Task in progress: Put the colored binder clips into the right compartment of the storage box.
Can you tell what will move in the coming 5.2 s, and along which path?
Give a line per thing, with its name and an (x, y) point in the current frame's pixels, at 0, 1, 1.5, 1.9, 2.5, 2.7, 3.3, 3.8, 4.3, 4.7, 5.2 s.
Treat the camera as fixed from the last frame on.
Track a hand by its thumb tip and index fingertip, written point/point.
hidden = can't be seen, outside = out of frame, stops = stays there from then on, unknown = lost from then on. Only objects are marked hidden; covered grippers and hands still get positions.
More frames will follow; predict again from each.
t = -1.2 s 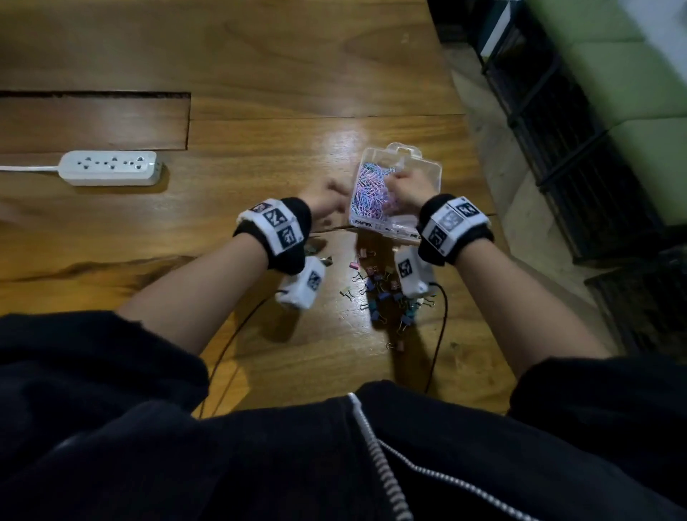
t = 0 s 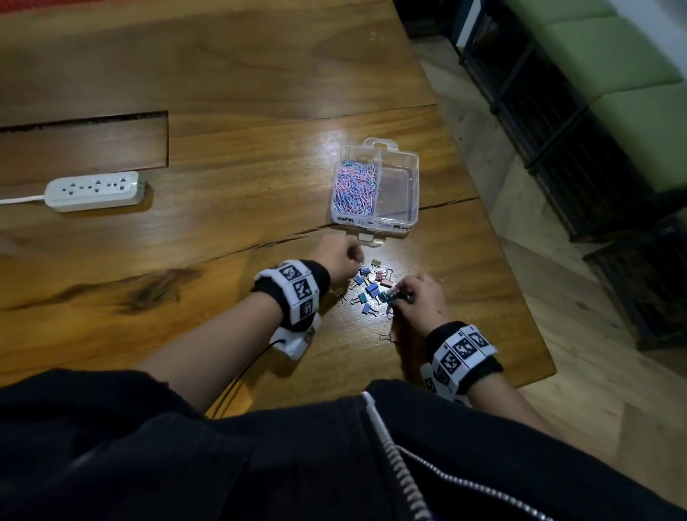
bunch of mixed-color binder clips: (397, 294) (400, 191) (396, 190) (396, 190) (396, 190) (396, 190) hidden hidden hidden hidden hidden
left hand: (356, 265)/(362, 261) (346, 273)/(363, 254) (341, 275)/(341, 272) (395, 192)/(402, 190) (357, 281)/(367, 274) (354, 281)/(359, 278) (400, 193)/(403, 185) (353, 283)/(367, 259) (342, 307)/(348, 305) (342, 311)/(347, 311) (395, 207)/(403, 191)
right hand: (394, 297)/(394, 289) (400, 200)/(401, 190) (382, 281)/(371, 264) (398, 292)/(396, 285) (408, 200)/(406, 204) (401, 206)/(396, 202) (359, 305)/(355, 282) (372, 304)/(371, 286) (384, 289)/(380, 288) (399, 195)/(400, 182) (401, 325)/(395, 300)

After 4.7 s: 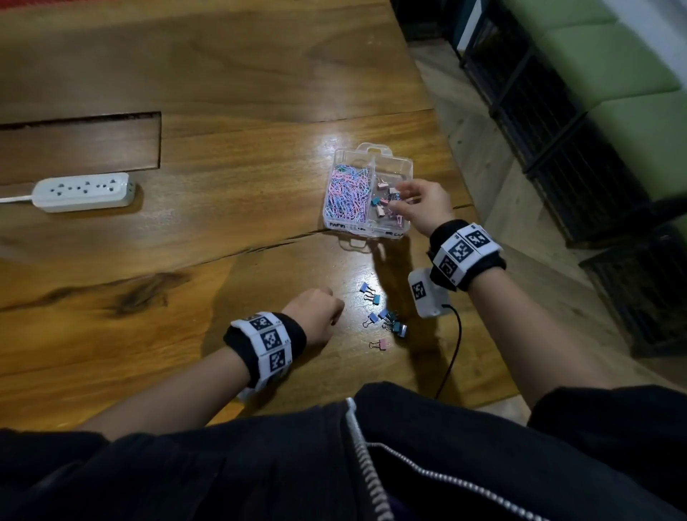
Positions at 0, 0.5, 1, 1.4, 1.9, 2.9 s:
pink binder clip: (381, 345) (381, 345) (381, 345) (381, 345) (375, 344) (404, 260)
blue binder clip: (371, 318) (371, 318) (371, 318) (371, 318) (374, 331) (417, 255)
bunch of teal and blue binder clips: (397, 327) (393, 321) (398, 315) (407, 216) (394, 205) (394, 205)
left hand: (331, 318)/(337, 318) (386, 214)/(395, 198) (368, 305)/(375, 299) (337, 310)/(340, 310) (328, 308)/(333, 309) (361, 238)/(371, 234)
right hand: (391, 202)/(392, 189) (391, 333)/(385, 307) (398, 320)/(392, 312) (402, 231)/(401, 223) (371, 359)/(357, 318) (402, 269)/(397, 261)

